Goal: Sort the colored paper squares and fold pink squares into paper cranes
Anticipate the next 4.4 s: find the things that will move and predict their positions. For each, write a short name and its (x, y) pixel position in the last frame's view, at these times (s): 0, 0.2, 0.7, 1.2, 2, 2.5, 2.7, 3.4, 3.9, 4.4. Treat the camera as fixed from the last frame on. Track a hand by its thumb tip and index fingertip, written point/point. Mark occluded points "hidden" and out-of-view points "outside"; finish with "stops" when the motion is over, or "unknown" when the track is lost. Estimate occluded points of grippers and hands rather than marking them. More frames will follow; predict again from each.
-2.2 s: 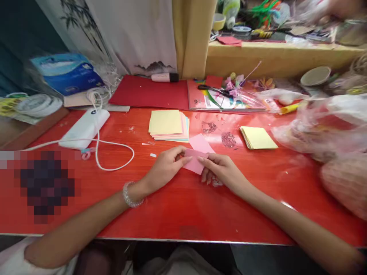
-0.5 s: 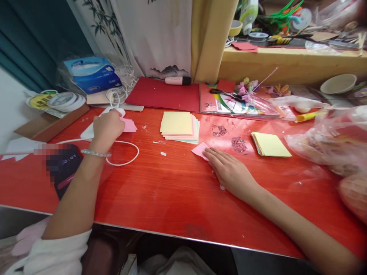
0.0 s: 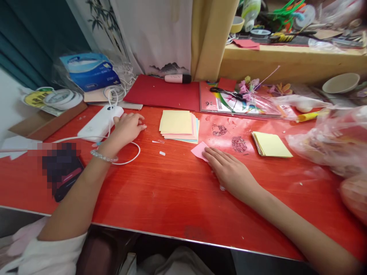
pink paper square: (200, 151) (200, 151) (200, 151) (207, 155) (204, 176) (209, 173) (208, 170) (206, 164) (206, 167) (203, 167)
left hand: (145, 125)/(143, 122) (143, 124)/(143, 127) (131, 114)/(131, 102) (204, 161)/(206, 154) (210, 196)/(212, 151) (210, 198)/(210, 152) (207, 169)/(200, 152) (206, 162)/(201, 157) (206, 164)/(199, 168) (204, 158)/(200, 165)
right hand: (227, 173)/(205, 154) (228, 175)/(204, 155) (220, 169)/(203, 155) (218, 155)/(204, 150) (206, 169)/(198, 165) (209, 161)/(199, 162) (209, 162)/(200, 158) (213, 161)/(213, 168) (213, 161)/(211, 166) (211, 161)/(214, 169)

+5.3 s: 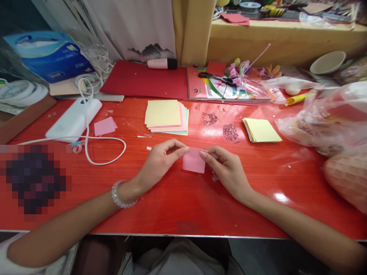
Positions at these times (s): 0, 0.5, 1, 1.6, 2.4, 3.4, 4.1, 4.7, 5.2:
pink paper square: (194, 160) (196, 162) (197, 158) (191, 152) (195, 159) (196, 161) (195, 174) (196, 187) (204, 174)
left hand: (190, 148)/(186, 155) (192, 154)/(183, 160) (195, 161)/(186, 167) (183, 146)/(190, 137) (194, 153)/(189, 159) (191, 149)/(190, 153) (195, 162)/(195, 166) (194, 174)/(190, 177) (186, 181)/(177, 183)
right hand: (203, 154)/(204, 161) (203, 154)/(205, 162) (205, 151)/(207, 160) (221, 139)/(197, 149) (201, 153)/(209, 164) (202, 152)/(200, 157) (197, 164)/(199, 169) (198, 168)/(205, 176) (206, 151)/(215, 163)

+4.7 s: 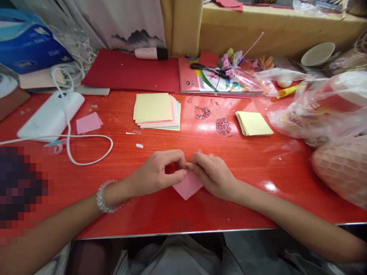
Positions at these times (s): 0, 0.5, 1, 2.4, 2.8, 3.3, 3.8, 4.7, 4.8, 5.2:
pink paper square: (188, 184) (195, 170) (193, 169) (185, 153) (185, 156) (185, 154) (191, 148) (191, 173) (192, 172) (198, 162)
left hand: (186, 171)/(182, 174) (177, 179)/(167, 181) (190, 160)/(186, 166) (184, 151)/(178, 159) (183, 153)/(175, 163) (182, 146)/(178, 152) (177, 139)/(177, 143) (186, 162)/(185, 164) (187, 162)/(184, 166) (186, 176)/(180, 178)
right hand: (190, 164)/(197, 173) (198, 146)/(206, 158) (194, 148)/(200, 160) (188, 153)/(191, 158) (187, 154)/(197, 162) (188, 155)/(192, 159) (194, 146)/(194, 151) (190, 157)/(193, 165) (193, 156)/(195, 163) (201, 144)/(206, 155)

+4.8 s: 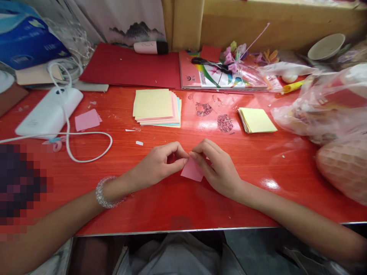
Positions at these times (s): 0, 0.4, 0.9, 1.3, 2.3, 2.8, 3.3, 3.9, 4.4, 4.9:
pink paper square: (193, 170) (199, 160) (195, 167) (196, 166) (195, 170) stops
pink-red copy paper pack: (219, 73) (219, 73) (219, 73) (219, 73) (224, 70) (225, 69) outside hidden outside (235, 258)
black scissors: (208, 63) (208, 63) (208, 63) (208, 63) (208, 63) (205, 56) (221, 49) (234, 64) stops
left hand: (188, 160)/(184, 163) (186, 174)/(180, 176) (189, 161)/(186, 165) (185, 165)/(179, 172) unknown
right hand: (194, 153)/(196, 161) (202, 142)/(207, 153) (193, 151)/(198, 159) (196, 148)/(207, 162) (219, 68)/(226, 49) (207, 61)/(208, 58) (222, 65)/(222, 60) unknown

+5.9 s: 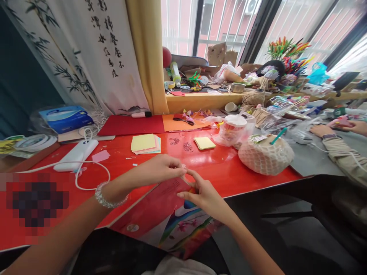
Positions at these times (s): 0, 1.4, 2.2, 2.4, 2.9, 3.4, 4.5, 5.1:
green colored paper pack: hidden (262, 260) (211, 202) (194, 191) (189, 193) (190, 193) (190, 192) (190, 190)
left hand: (185, 172)/(179, 180) (226, 225)/(217, 233) (157, 198)/(147, 181) (151, 204)/(153, 202) (157, 162)/(154, 165) (146, 176)/(157, 171) (144, 205)/(145, 212) (141, 204)/(157, 203)

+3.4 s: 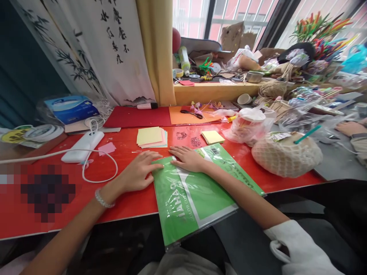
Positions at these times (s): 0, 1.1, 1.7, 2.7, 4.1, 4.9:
left hand: (152, 171)/(164, 167) (150, 202)/(151, 209) (147, 201)/(164, 201) (148, 200)/(154, 198) (157, 206)/(171, 198) (157, 195)/(171, 195)
right hand: (170, 163)/(168, 150) (171, 162)/(168, 151) (169, 168)/(165, 163) (167, 208)/(168, 187) (216, 172)/(215, 169) (225, 168)/(223, 169)

